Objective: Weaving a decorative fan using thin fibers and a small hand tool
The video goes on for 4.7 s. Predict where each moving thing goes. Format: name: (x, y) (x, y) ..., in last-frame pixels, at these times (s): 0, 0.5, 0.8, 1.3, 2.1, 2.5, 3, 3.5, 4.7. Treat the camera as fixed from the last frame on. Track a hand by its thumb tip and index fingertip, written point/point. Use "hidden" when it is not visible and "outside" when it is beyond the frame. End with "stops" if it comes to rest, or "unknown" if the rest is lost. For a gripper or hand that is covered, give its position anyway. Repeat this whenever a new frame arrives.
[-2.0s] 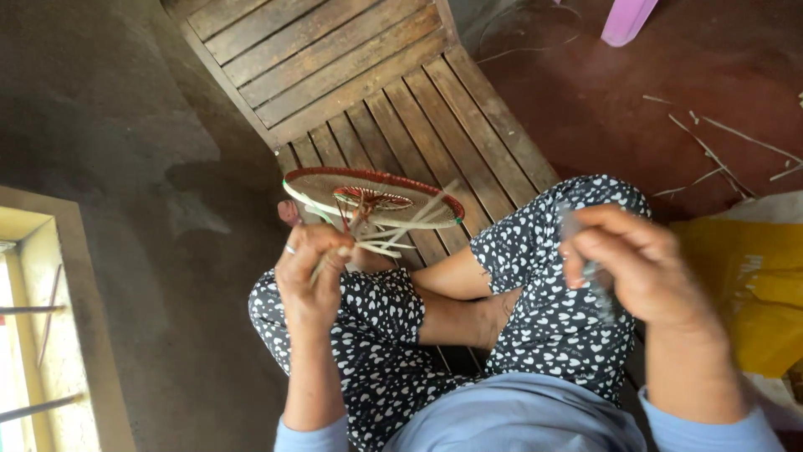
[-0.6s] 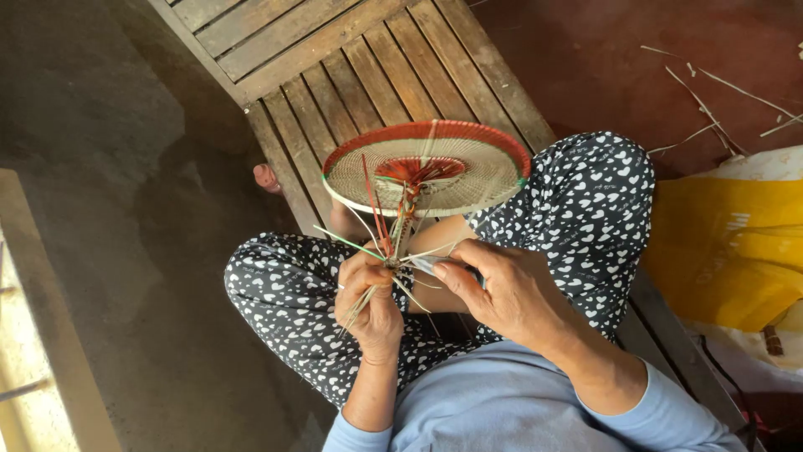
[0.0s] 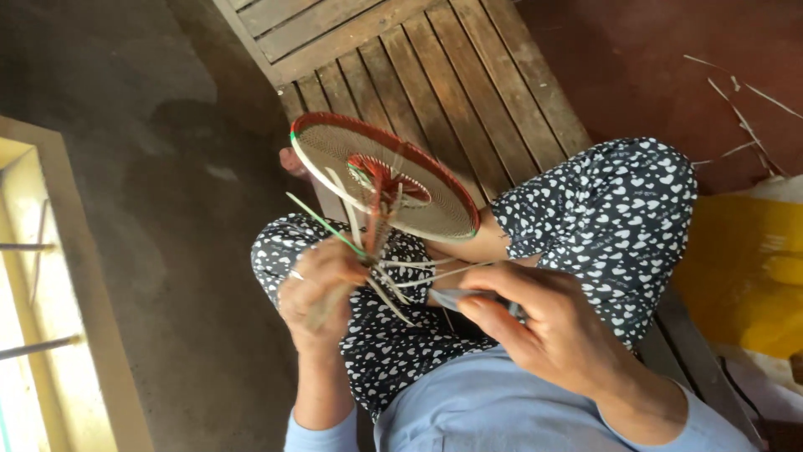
round red and cream woven fan: (386, 180) (432, 137) (442, 129) (455, 122) (469, 105) (490, 105) (541, 124) (605, 142) (611, 142)
small metal knife: (459, 300) (467, 265) (472, 260) (481, 264) (492, 251) (505, 246) (538, 234) (608, 249) hidden
left hand: (353, 276)/(365, 278) (416, 294)/(423, 285) (426, 294)/(432, 284) (431, 287)/(434, 278) (453, 281)/(459, 272) (468, 275)/(476, 268) (516, 254)/(526, 256) (629, 267)/(641, 275) (570, 269)/(554, 255)
right hand: (465, 302)/(463, 294) (471, 267)/(468, 274) (475, 258)/(470, 266) (488, 264)/(481, 265) (485, 257)/(488, 254) (488, 267)/(496, 247) (524, 243)/(527, 239) (606, 264)/(607, 281) outside

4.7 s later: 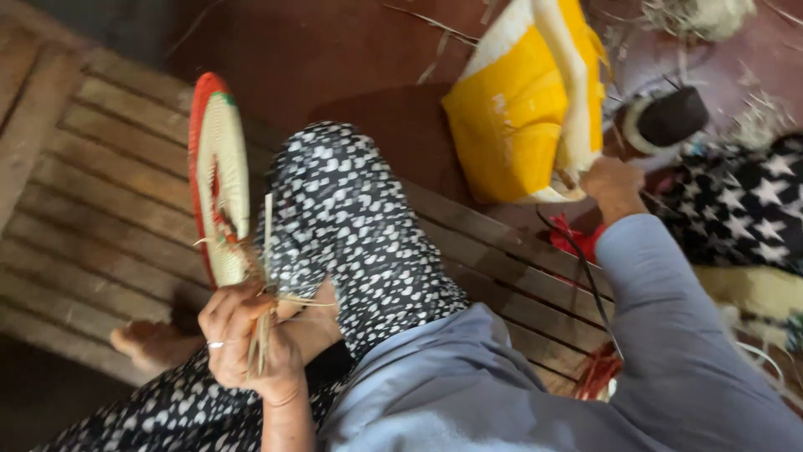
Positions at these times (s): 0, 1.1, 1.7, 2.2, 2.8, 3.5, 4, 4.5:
round red and cream woven fan: (218, 186) (101, 230) (101, 243) (108, 245) (147, 234) (225, 191) (77, 270) (67, 322)
small metal knife: hidden (216, 349) (210, 351) (187, 359) (248, 322) (396, 210) (395, 193) (393, 176)
left hand: (269, 320)/(273, 300) (176, 399)/(184, 397) (182, 401)/(187, 393) (194, 394)/(198, 387) (231, 383)/(242, 358) (311, 293)/(297, 291) (53, 351)/outside outside
right hand: (580, 174)/(597, 172) (218, 344)/(235, 343) (214, 345)/(227, 348) (169, 383)/(185, 363) (248, 337)/(280, 329) (394, 214)/(407, 228) (561, 179)/(573, 180) (403, 192)/(401, 173)

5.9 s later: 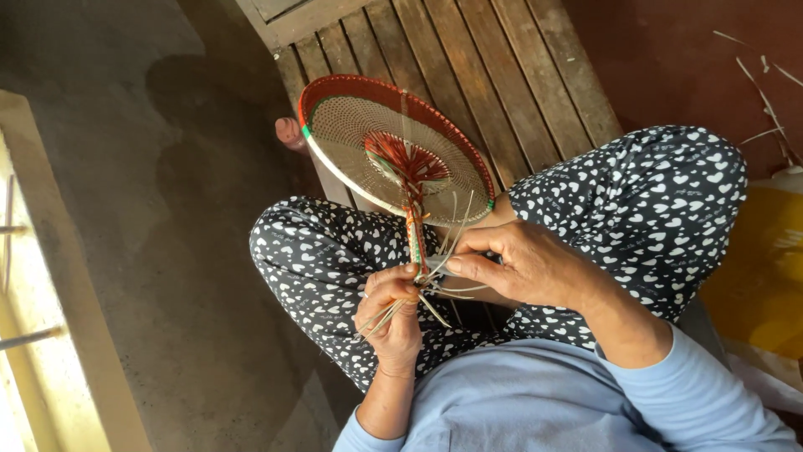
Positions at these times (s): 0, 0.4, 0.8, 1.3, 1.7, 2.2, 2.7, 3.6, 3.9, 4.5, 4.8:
round red and cream woven fan: (398, 153) (397, 154) (399, 154) (410, 161) (444, 169) (493, 173) (448, 174) (430, 174) stops
small metal knife: (442, 264) (442, 264) (450, 263) (476, 262) (569, 263) (631, 276) (689, 287) (461, 274) (462, 277) (465, 281) (467, 283)
left hand: (413, 292)/(415, 295) (419, 295)/(418, 296) (427, 295)/(427, 294) (465, 299)/(464, 299) (477, 284)/(466, 277) (474, 273)/(457, 275) (419, 303)/(421, 302) (417, 307)/(419, 308) (423, 308)/(422, 309) stops
right hand: (450, 256)/(454, 271) (433, 270)/(445, 272) (433, 277)/(465, 277) (474, 279)/(495, 290) (575, 279)/(577, 297) outside (700, 287)/(702, 266) (459, 283)/(464, 276) (446, 286)/(458, 271) (450, 291)/(459, 271) (447, 302)/(463, 273)

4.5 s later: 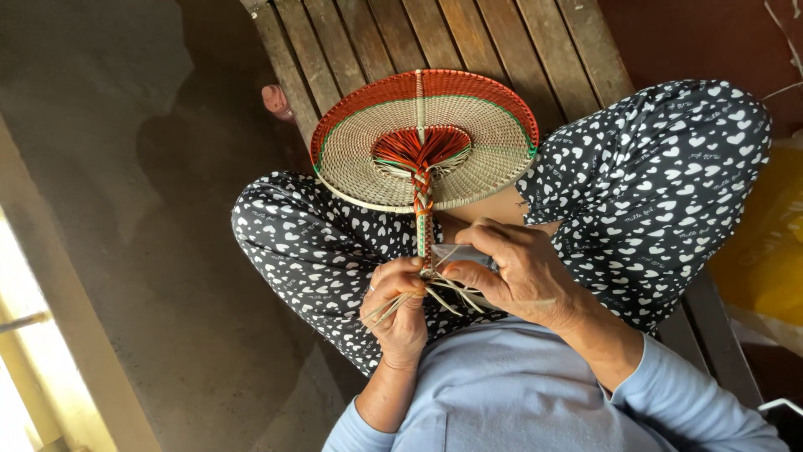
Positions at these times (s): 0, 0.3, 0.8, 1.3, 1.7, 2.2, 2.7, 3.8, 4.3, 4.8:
round red and cream woven fan: (423, 144) (423, 144) (421, 146) (422, 148) (425, 146) (438, 143) (489, 133) (501, 80) (492, 145) (501, 153)
small metal knife: (462, 256) (464, 259) (469, 258) (458, 257) (462, 259) (474, 253) (511, 243) hidden (718, 182) (595, 228)
left hand: (422, 287)/(421, 288) (421, 285)/(422, 285) (428, 284)/(427, 285) (433, 286)/(433, 284) (436, 287)/(436, 285) (453, 280)/(453, 279) (499, 275)/(499, 272) (385, 89)/(385, 79) (391, 79)/(393, 93) (444, 93)/(442, 137)
right hand: (445, 268)/(455, 246) (443, 280)/(460, 247) (444, 284)/(461, 245) (450, 268)/(455, 253) (453, 269)/(456, 255) (467, 261)/(472, 263) (511, 258)/(528, 276) unknown

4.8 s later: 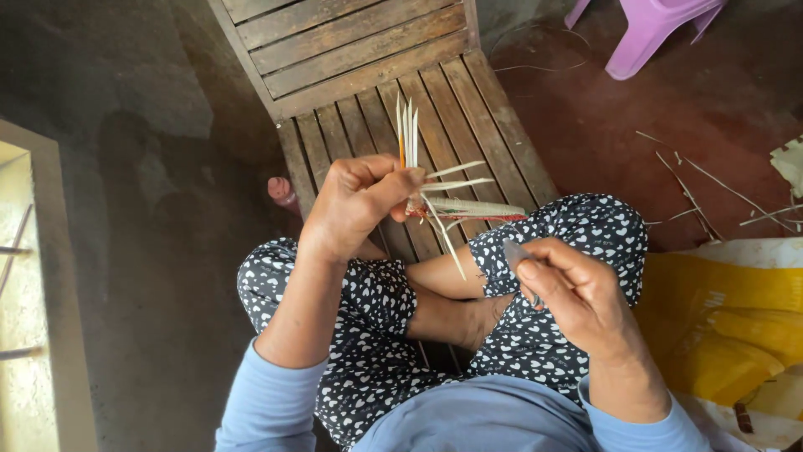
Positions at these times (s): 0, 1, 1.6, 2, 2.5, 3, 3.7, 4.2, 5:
round red and cream woven fan: (458, 210) (483, 171) (524, 199) (512, 179) (472, 156) (477, 153) (517, 179) (545, 196) (528, 184)
small metal knife: (522, 266) (540, 283) (519, 278) (508, 248) (604, 272) (609, 273) (708, 367) (596, 305) (580, 290)
left hand: (423, 171)/(421, 197) (354, 134)/(371, 137) (463, 237)/(476, 249) (426, 209)/(436, 221) (305, 181)/(329, 181) (297, 204)/(314, 197) (300, 323)/(306, 311) outside/(486, 431) (522, 442)/(527, 422)
right hand: (530, 261)/(509, 268) (538, 264)/(521, 276) (525, 282)/(506, 283) (519, 244)/(504, 248) (629, 230)/(608, 239) (617, 239)/(601, 252) (733, 333)/(700, 332) (538, 314)/(587, 299) (569, 302)/(565, 301)

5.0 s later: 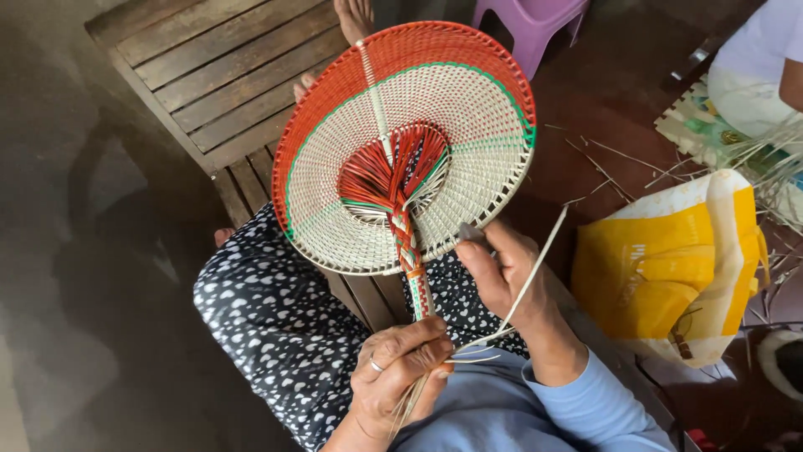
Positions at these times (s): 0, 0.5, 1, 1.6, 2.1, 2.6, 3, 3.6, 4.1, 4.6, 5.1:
round red and cream woven fan: (401, 153) (385, 141) (380, 145) (370, 144) (295, 138) (277, 149) (346, 154) (350, 266) (357, 315) (312, 311) (311, 305)
small metal knife: (474, 236) (468, 232) (449, 242) (647, 270) hidden hidden hidden hidden hidden hidden hidden
left hand: (444, 366)/(447, 350) (444, 345)/(441, 329) (404, 324)/(408, 315) (231, 290)/(246, 285) (184, 283)/(188, 271) (192, 291)/(195, 281) (207, 297)/(228, 297) (222, 368)/(232, 369) (240, 367)/(252, 363) (197, 326)/(199, 316) (288, 279)/(245, 246)
right hand: (466, 246)/(468, 250) (446, 236)/(459, 224) (444, 255)/(448, 258) (686, 244)/(678, 246) (517, 290)/(514, 281) (508, 297)/(510, 289) (520, 269)/(517, 257) (285, 202)/(275, 194) (145, 288)/(133, 271) (158, 322)/(154, 290) (271, 255)/(260, 255)

